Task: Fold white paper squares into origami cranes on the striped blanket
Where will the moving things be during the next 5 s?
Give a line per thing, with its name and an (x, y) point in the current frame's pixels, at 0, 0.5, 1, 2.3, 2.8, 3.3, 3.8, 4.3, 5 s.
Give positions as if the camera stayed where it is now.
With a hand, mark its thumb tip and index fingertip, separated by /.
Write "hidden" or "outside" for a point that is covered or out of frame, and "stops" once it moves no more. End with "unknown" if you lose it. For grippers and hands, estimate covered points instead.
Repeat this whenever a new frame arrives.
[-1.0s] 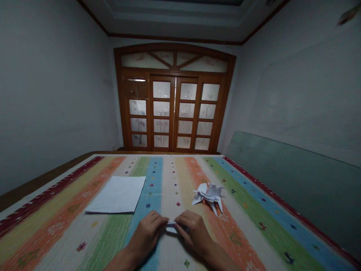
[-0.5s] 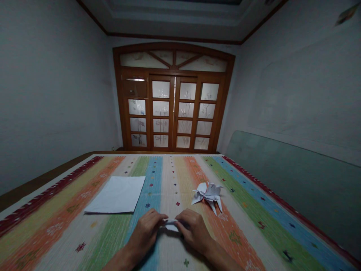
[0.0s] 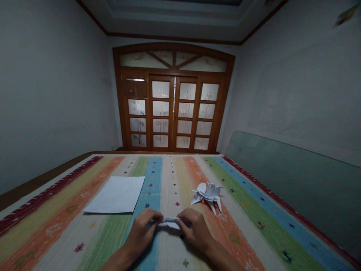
white origami crane: (170, 223) (170, 221) (170, 222) (170, 224) (171, 218) (170, 224) (169, 223) (170, 222) (169, 236)
left hand: (158, 219)/(162, 221) (161, 217)/(161, 222) (159, 217)/(160, 222) (161, 217)/(160, 218) (170, 223)/(163, 215) (173, 226)/(170, 224) (173, 225)/(172, 228) (171, 224)/(173, 224) (167, 217)/(162, 215)
right hand: (177, 221)/(176, 223) (176, 219)/(176, 223) (174, 219)/(174, 222) (173, 221)/(173, 225) (174, 215)/(172, 220) (169, 225)/(170, 227) (169, 228)/(173, 228) (170, 224)/(174, 228) (166, 230)/(168, 220)

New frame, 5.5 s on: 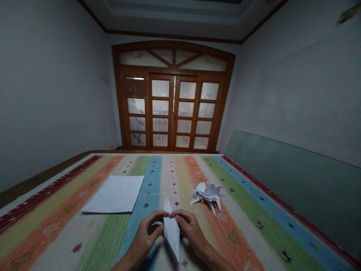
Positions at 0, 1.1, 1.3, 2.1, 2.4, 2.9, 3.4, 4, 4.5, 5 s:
white origami crane: (171, 230) (170, 228) (170, 229) (169, 231) (169, 231) (169, 224) (168, 215) (168, 219) stops
left hand: (166, 226)/(169, 218) (169, 230)/(170, 216) (169, 225)/(169, 215) (169, 220)/(168, 215) (169, 220)/(166, 209) (167, 218)/(167, 217) (169, 222)/(166, 220) (169, 224)/(167, 229) (166, 225)/(170, 223) (168, 226)/(167, 223)
right hand: (174, 217)/(170, 220) (175, 226)/(169, 217) (175, 225)/(168, 218) (167, 221)/(170, 212) (166, 223)/(169, 223) (169, 217)/(168, 220) (168, 224)/(167, 223) (167, 223)/(170, 218) (169, 222)/(167, 225) (170, 224)/(169, 224)

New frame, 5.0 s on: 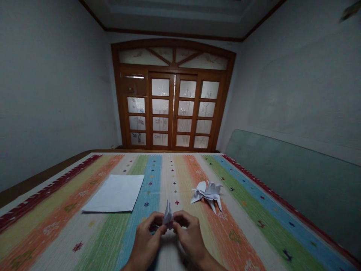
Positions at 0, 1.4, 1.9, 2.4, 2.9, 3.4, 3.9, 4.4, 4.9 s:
white origami crane: (168, 218) (170, 223) (167, 228) (169, 229) (169, 228) (169, 227) (167, 226) (169, 221) (169, 223)
left hand: (168, 225)/(168, 222) (169, 225)/(170, 227) (166, 228)/(167, 235) (167, 227)/(170, 233) (162, 230)/(169, 230) (162, 230)/(170, 231) (166, 229)/(172, 225) (169, 227)/(171, 222) (169, 222)/(167, 211)
right hand: (171, 223)/(170, 223) (172, 224)/(169, 227) (173, 234)/(167, 236) (175, 231)/(169, 234) (174, 230)/(167, 232) (173, 230)/(170, 234) (169, 229)/(169, 234) (169, 229)/(166, 232) (171, 218)/(177, 210)

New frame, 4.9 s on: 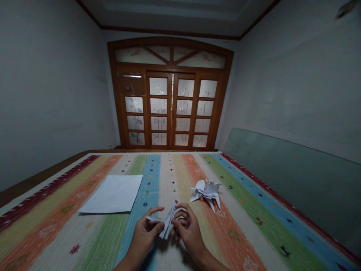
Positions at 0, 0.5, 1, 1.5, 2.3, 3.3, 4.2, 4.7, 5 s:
white origami crane: (168, 223) (168, 225) (165, 232) (165, 234) (162, 224) (163, 227) (163, 231) (163, 231) (163, 223)
left hand: (168, 222)/(166, 211) (169, 233)/(170, 220) (171, 237)/(171, 231) (173, 240)/(172, 230) (164, 237)/(166, 220) (167, 238)/(168, 225) (167, 244)/(167, 227) (169, 243)/(167, 226) (168, 232)/(165, 219)
right hand: (170, 218)/(176, 209) (170, 219)/(176, 205) (167, 231)/(172, 226) (168, 238)/(173, 233) (169, 228)/(167, 228) (171, 228)/(169, 226) (174, 231)/(169, 233) (174, 231)/(169, 234) (171, 225)/(168, 219)

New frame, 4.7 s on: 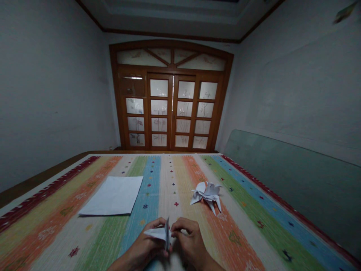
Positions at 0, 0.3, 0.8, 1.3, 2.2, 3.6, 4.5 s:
white origami crane: (164, 234) (163, 226) (166, 221) (168, 222) (198, 195) stops
left hand: (169, 246)/(167, 229) (168, 235)/(165, 222) (166, 224)/(162, 218) (171, 228)/(166, 223) (165, 220)/(162, 223) (129, 205)/(130, 198) (124, 204)/(128, 199)
right hand: (175, 234)/(170, 237) (172, 228)/(168, 222) (168, 232)/(168, 227) (169, 228)/(169, 227) (201, 201)/(197, 194) (207, 202)/(198, 195) (197, 213)/(188, 214)

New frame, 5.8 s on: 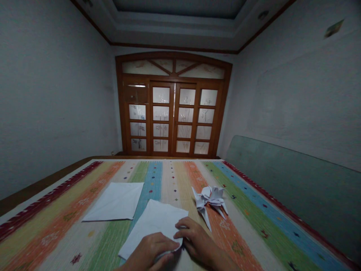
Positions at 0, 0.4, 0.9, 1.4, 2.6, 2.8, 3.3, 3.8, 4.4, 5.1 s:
white paper square: (155, 230) (168, 235) (166, 231) (167, 235) (166, 235) (166, 236) (165, 237) (167, 220) (167, 217) (171, 219)
left hand: (171, 256)/(182, 249) (165, 247)/(169, 223) (168, 246)/(171, 220) (163, 236)/(165, 214) (147, 226)/(157, 224) (141, 230)/(153, 229) (135, 237)/(153, 227) (144, 233)/(152, 227) (149, 223)/(149, 225) (153, 229)/(163, 221)
right hand: (185, 240)/(174, 240) (189, 232)/(181, 237) (173, 244)/(168, 222) (172, 240)/(171, 217) (187, 227)/(179, 219) (194, 229)/(181, 223) (188, 232)/(182, 229) (187, 221)/(185, 226) (188, 222)/(190, 227) (190, 225)/(182, 216)

